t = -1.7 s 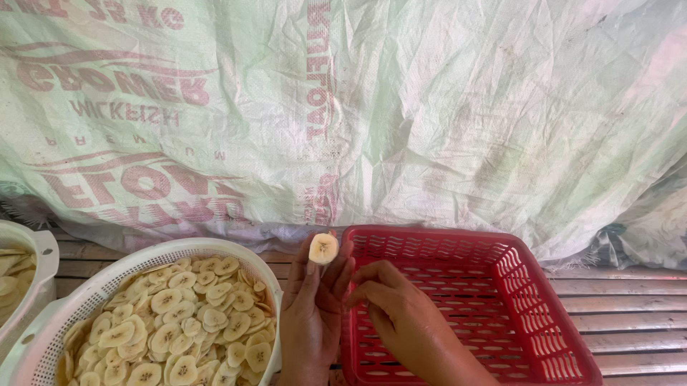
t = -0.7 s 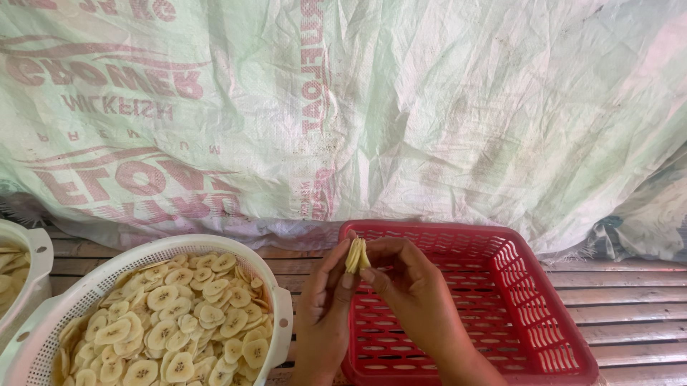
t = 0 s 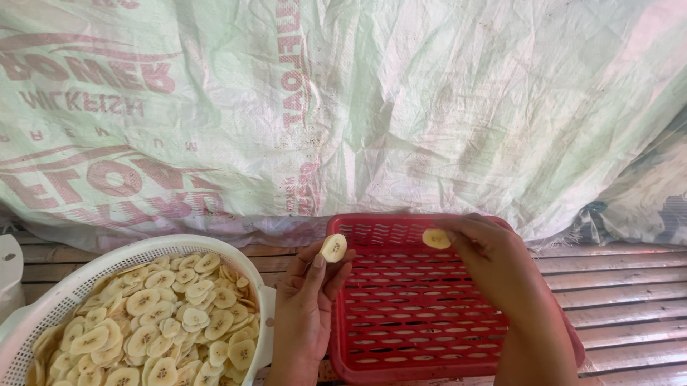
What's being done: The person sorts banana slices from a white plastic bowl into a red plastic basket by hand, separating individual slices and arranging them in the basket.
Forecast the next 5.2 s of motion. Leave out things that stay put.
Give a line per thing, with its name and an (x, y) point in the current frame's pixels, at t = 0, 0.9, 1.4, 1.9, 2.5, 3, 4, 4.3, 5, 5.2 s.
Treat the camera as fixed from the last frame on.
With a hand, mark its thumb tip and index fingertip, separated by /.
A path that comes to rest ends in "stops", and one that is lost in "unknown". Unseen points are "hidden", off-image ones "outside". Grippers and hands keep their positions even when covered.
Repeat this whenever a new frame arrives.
small stack of banana slices: (334, 248) (348, 255) (358, 254) (347, 251) (351, 256) (350, 256) (363, 253) (365, 253) (346, 247) (362, 258)
banana slice: hidden hidden (370, 255) (379, 297) (390, 355) stops
banana slice: hidden hidden hidden hidden hidden (356, 260) (413, 313) stops
left hand: (319, 256)/(331, 243) (331, 265)/(335, 255) (343, 268)/(347, 259) (337, 268)/(336, 256) (331, 262)/(336, 253) (341, 264)/(343, 255) (355, 272)/(352, 258) (354, 275)/(353, 257) (339, 266)/(339, 253) (362, 278)/(356, 261)
right hand: (453, 236)/(442, 222) (362, 267)/(360, 245) (363, 266)/(372, 232) (376, 257)/(379, 238) (358, 273)/(356, 235) (362, 266)/(358, 247) (361, 266)/(362, 238) (364, 265)/(365, 237) (385, 252)/(384, 234) (364, 258)/(359, 242)

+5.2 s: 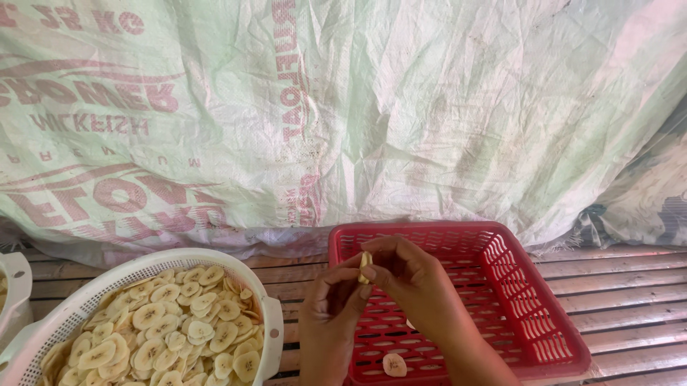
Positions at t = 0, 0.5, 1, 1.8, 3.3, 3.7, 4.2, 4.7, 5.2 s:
small stack of banana slices: (365, 267) (350, 263) (357, 259) (345, 260) hidden hidden hidden hidden hidden
small handful of banana slices: hidden hidden hidden hidden hidden hidden (218, 300) (227, 290) (164, 275)
banana slice: hidden hidden hidden hidden (382, 270) (395, 311) stops
left hand: (365, 287)/(359, 270) (342, 275)/(346, 263) (351, 280)/(351, 266) (332, 272)/(337, 264) (350, 285)/(347, 286) (230, 304)/(218, 273) (228, 322)/(230, 272) (245, 306)/(241, 276) (176, 256)/(182, 249)
right hand: (367, 267)/(362, 251) (382, 266)/(374, 246) (354, 276)/(359, 251) (392, 252)/(386, 239) (388, 276)/(378, 263) (399, 256)/(393, 242) (409, 255)/(404, 239) (403, 261)/(395, 240) (372, 286)/(361, 271)

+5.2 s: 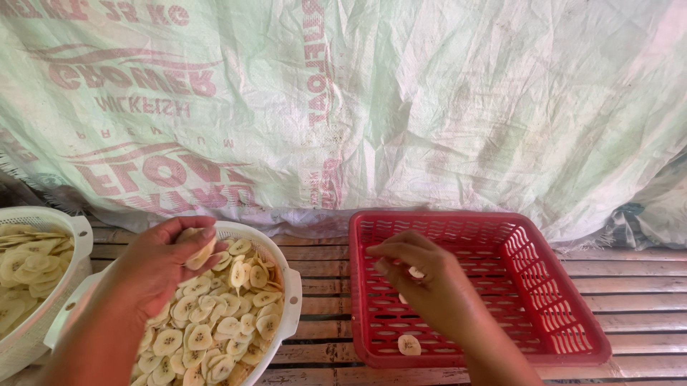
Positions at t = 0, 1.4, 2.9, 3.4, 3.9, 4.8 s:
small handful of banana slices: (198, 248) (381, 260) (387, 259) (384, 264) (376, 261) (367, 249)
left hand: (208, 231)/(214, 227) (377, 261)/(380, 222) (386, 244)/(385, 226) (386, 242)/(389, 231) (363, 268)/(366, 233) (358, 253)/(358, 227)
right hand: (380, 267)/(370, 252) (388, 269)/(376, 243) (434, 231)/(430, 221) (415, 243)/(408, 229) (396, 278)/(388, 246) (374, 262)/(374, 233)

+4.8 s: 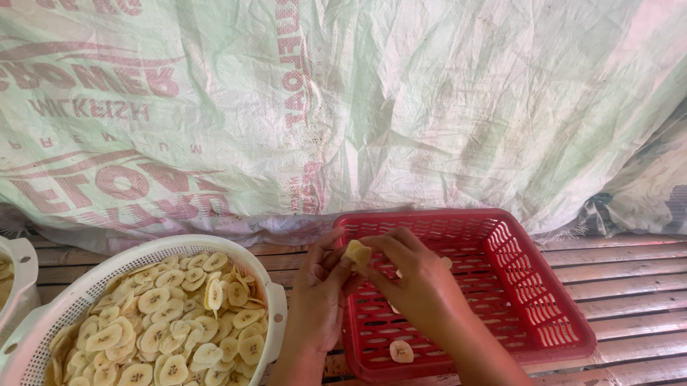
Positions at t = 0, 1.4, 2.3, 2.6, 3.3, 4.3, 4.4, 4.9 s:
small handful of banana slices: (356, 254) (353, 255) (369, 265) (369, 262) hidden hidden hidden hidden
large handful of banana slices: hidden hidden hidden hidden hidden (285, 279) (329, 279) (345, 287)
left hand: (347, 259)/(344, 230) (340, 259)/(339, 230) (359, 270)/(352, 234) (362, 270)/(356, 238) (291, 274)/(265, 235) (278, 282)/(284, 260) (320, 282)/(325, 266) (341, 277)/(343, 267)
right hand: (366, 269)/(365, 237) (398, 244)/(392, 239) (377, 264)/(374, 253) (392, 244)/(388, 237) (419, 239)/(413, 234) (381, 276)/(374, 244) (382, 270)/(373, 229) (403, 249)/(398, 245)

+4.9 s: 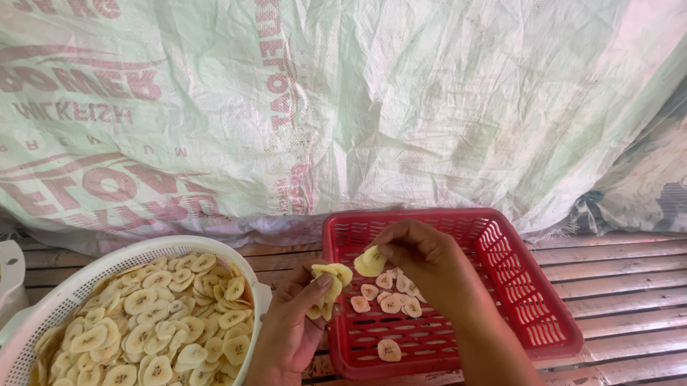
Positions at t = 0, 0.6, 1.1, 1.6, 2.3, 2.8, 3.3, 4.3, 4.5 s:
large handful of banana slices: (327, 287) (345, 290) (353, 291) (349, 289) (354, 301) (348, 294) (345, 301) (344, 296) (337, 290)
banana slice: hidden hidden hidden (463, 238) (487, 313) stops
banana slice: hidden hidden hidden hidden hidden hidden (360, 270) (392, 322) (392, 322)
left hand: (324, 277)/(327, 267) (346, 286)/(351, 276) (352, 292)/(354, 280) (341, 278)/(350, 271) (349, 282)/(358, 293) (349, 288)/(352, 281) (356, 292)/(356, 292) (327, 275)/(349, 271) (307, 272)/(340, 263)
right hand: (385, 249)/(379, 245) (378, 252)/(375, 247) (397, 249)/(392, 236) (471, 236)/(469, 230) (364, 293)/(357, 275) (380, 255)/(378, 242) (371, 267)/(366, 262) (411, 266)/(403, 259) (452, 254)/(452, 250)

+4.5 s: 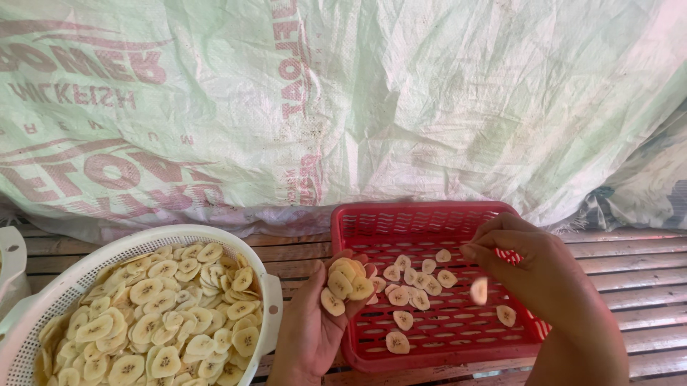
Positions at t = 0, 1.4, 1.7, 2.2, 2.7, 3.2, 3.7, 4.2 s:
large handful of banana slices: (346, 284) (344, 275) (338, 271) (345, 272) (351, 276) (344, 270) (337, 269) (347, 272)
banana slice: hidden hidden hidden hidden hidden hidden (407, 273) (483, 290)
left hand: (315, 266)/(348, 256) (335, 275)/(342, 242) (329, 276)/(329, 240) (346, 290)/(330, 240) (363, 287)/(343, 240) (351, 276)/(337, 243) (341, 272)/(329, 242) (353, 280)/(339, 244)
right hand: (469, 251)/(468, 246) (363, 299)/(365, 281) (467, 258)/(455, 230) (376, 278)/(378, 254) (396, 258)/(395, 244) (377, 293)/(367, 268) (409, 271)/(409, 263) (458, 244)/(459, 232)

